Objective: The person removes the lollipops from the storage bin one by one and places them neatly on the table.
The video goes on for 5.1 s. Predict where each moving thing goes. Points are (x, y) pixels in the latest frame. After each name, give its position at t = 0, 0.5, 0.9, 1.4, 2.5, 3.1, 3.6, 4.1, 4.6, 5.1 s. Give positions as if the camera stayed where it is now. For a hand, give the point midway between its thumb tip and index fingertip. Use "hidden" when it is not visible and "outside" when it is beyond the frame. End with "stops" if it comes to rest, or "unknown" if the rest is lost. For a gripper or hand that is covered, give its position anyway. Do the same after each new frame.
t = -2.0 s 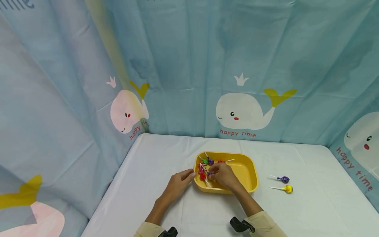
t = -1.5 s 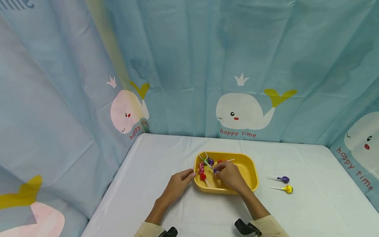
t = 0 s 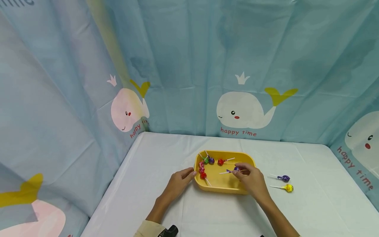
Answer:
purple lollipop: (234, 170) (242, 171) (249, 173) (258, 175) (282, 185) (289, 192) stops
right hand: (232, 170) (240, 169) (247, 170) (257, 174) (282, 184) (290, 192) (291, 195) (292, 195) (292, 194) (293, 191)

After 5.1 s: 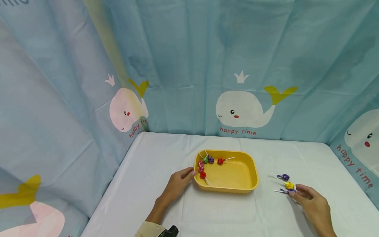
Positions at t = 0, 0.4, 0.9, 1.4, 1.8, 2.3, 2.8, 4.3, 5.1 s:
right hand: (293, 190) (290, 185) (278, 179) (267, 174) (259, 172) (247, 170) (235, 169) (209, 169) (202, 170)

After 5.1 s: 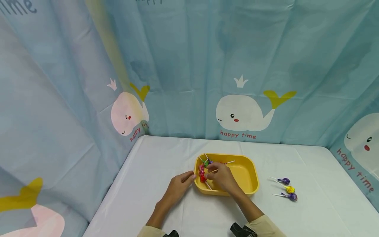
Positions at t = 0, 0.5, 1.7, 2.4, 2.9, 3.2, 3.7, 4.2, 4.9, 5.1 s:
red lollipop: (204, 179) (204, 179) (212, 176) (222, 173) (230, 172) (235, 173) (247, 176) (259, 180) (279, 190) (284, 192)
right hand: (202, 173) (199, 176) (207, 174) (219, 173) (228, 173) (233, 173) (245, 175) (257, 180) (278, 189) (283, 191)

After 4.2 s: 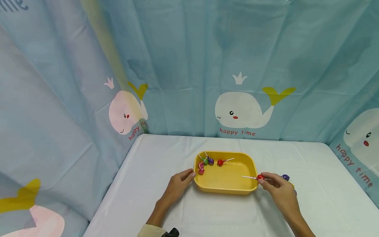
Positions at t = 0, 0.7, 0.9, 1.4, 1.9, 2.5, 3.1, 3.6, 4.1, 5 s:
red lollipop: (259, 178) (278, 187) (283, 189) (292, 195) (296, 199) stops
right hand: (257, 177) (278, 186) (283, 188) (291, 196) (296, 203) (296, 201) (296, 195) (286, 183) (267, 176) (247, 170)

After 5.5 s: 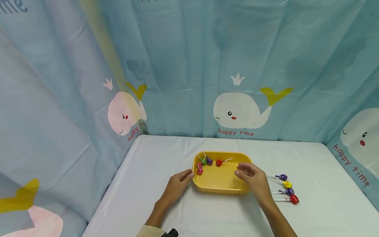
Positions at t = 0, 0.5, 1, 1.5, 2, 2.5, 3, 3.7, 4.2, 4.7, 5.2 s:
red lollipop: (220, 163) (220, 163) (220, 163) (220, 163) (220, 163) (220, 163) (223, 165) (229, 166) (234, 164) (241, 167) (245, 170)
right hand: (234, 168) (227, 167) (222, 165) (218, 165) (216, 165) (215, 165) (218, 167) (222, 169) (228, 165) (234, 166) (242, 167)

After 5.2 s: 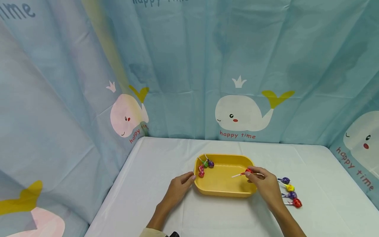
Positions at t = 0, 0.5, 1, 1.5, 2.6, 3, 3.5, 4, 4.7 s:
red lollipop: (247, 172) (257, 176) (272, 184) (283, 193) (299, 211) (300, 211) (300, 211) (300, 211) hidden
right hand: (244, 170) (254, 174) (270, 183) (284, 191) (299, 214) (300, 215) (302, 213) (298, 199) (270, 184)

